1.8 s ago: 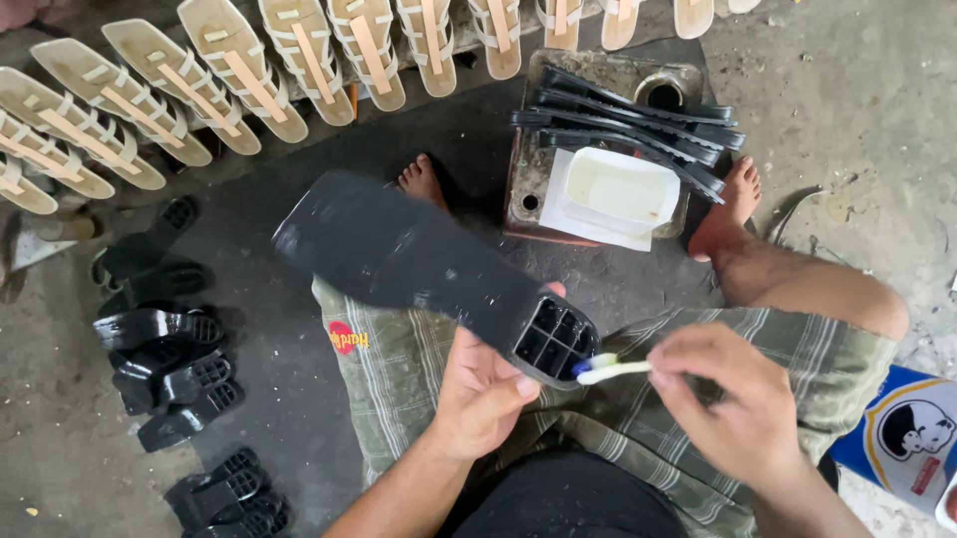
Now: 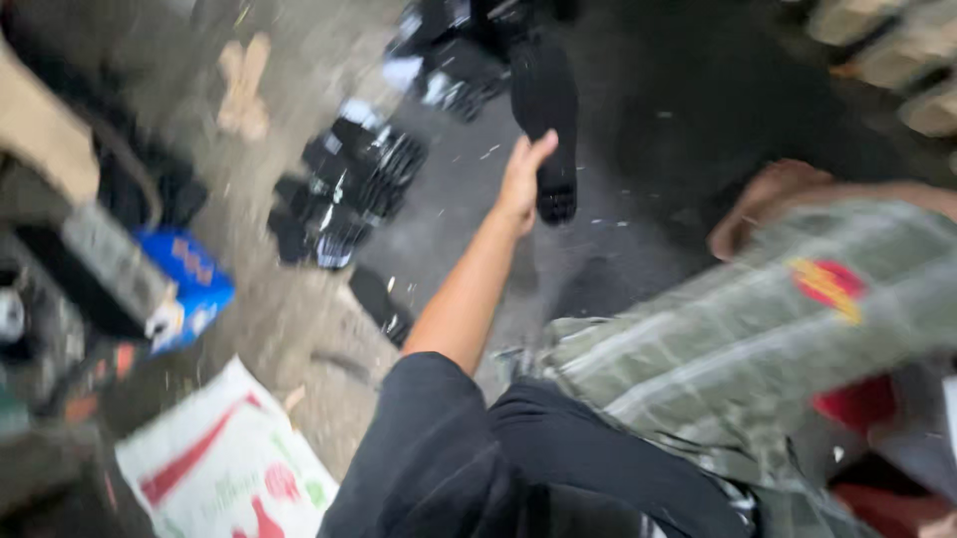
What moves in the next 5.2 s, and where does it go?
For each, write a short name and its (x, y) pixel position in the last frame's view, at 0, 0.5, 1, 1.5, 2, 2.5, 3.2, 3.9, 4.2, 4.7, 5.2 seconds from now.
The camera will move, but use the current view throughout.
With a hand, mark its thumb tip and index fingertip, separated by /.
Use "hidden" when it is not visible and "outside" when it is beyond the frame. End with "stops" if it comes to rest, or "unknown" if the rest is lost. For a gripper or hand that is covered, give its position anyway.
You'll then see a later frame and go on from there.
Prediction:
black rubber shoe sole: (546, 127) (410, 296) (397, 305) hidden hidden hidden hidden hidden hidden hidden hidden
black rubber shoe sole: hidden hidden hidden hidden hidden outside (816, 456) (869, 521) (876, 526) (860, 497) (860, 499)
left hand: (551, 132)/(537, 131) (417, 281)/(417, 287) (429, 260)/(416, 257) (650, 272)/(654, 250) (781, 265)/(819, 219) outside (874, 410)/(875, 445) (915, 387)/(950, 475) (896, 359)/outside (884, 335)/(941, 447) (878, 328)/(945, 459)

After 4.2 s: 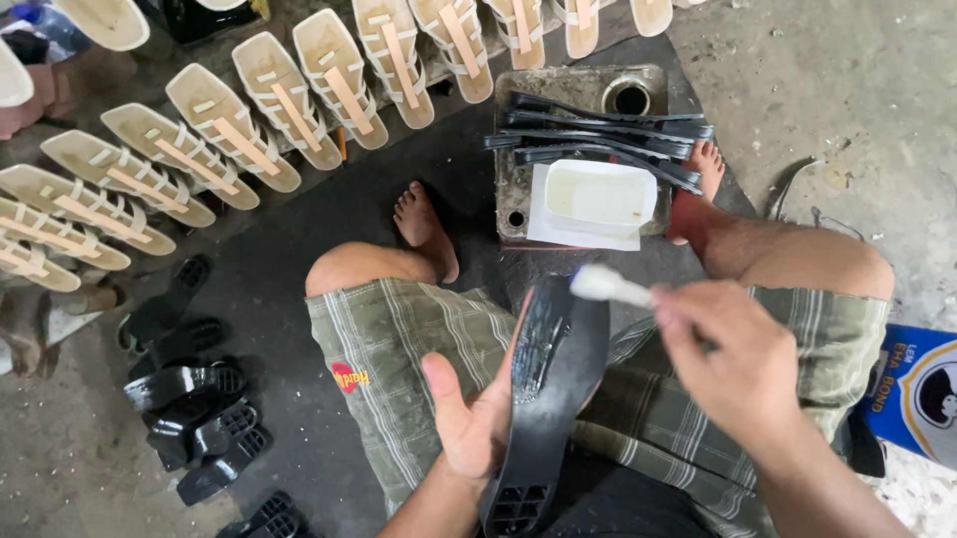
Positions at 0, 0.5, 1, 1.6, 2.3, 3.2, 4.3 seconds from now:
white and blue toothbrush: (646, 297) (627, 337) (629, 334) (650, 208) (593, 385) (621, 334) (708, 387)
black rubber shoe sole: (546, 403) (524, 403) (525, 404) (542, 402) (545, 352) (567, 356) (563, 286)
left hand: (413, 355)/(543, 304) (386, 366)/(519, 310) (383, 363)/(525, 315) (451, 359)/(548, 343) (410, 350)/(541, 293) (426, 363)/(545, 293) (522, 390)/(567, 298)
right hand: (658, 314)/(659, 300) (648, 341)/(645, 329) (649, 347)/(645, 333) (665, 210)/(669, 205) (611, 374)/(611, 370) (639, 351)/(633, 332) (636, 425)/(633, 386)

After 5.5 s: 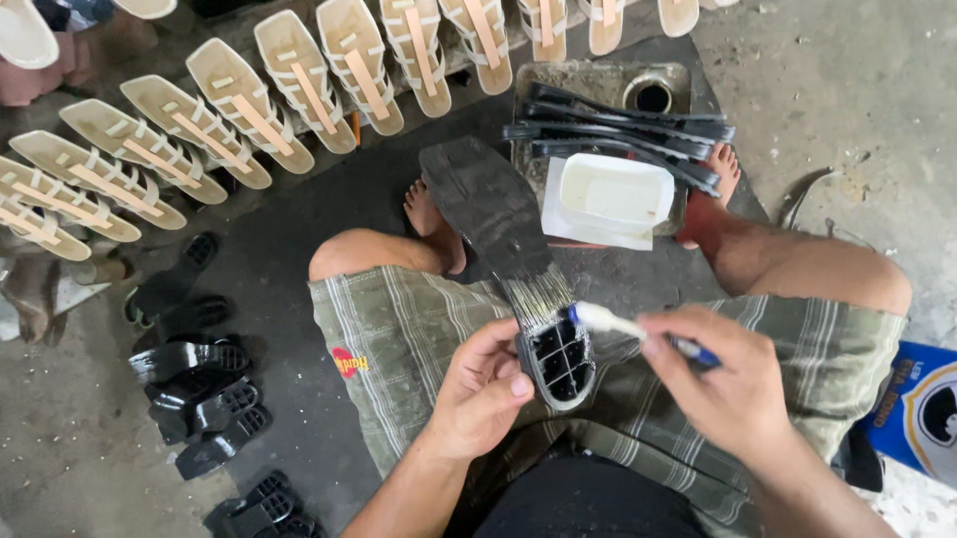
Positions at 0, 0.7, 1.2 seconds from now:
white and blue toothbrush: (641, 332) (638, 359) (606, 395)
black rubber shoe sole: (511, 269) (422, 436) (479, 461)
left hand: (522, 382)/(528, 319) (559, 385)/(534, 337) (551, 388)/(535, 382)
right hand: (651, 350)/(648, 331) (644, 366)/(649, 349) (616, 392)/(613, 373)

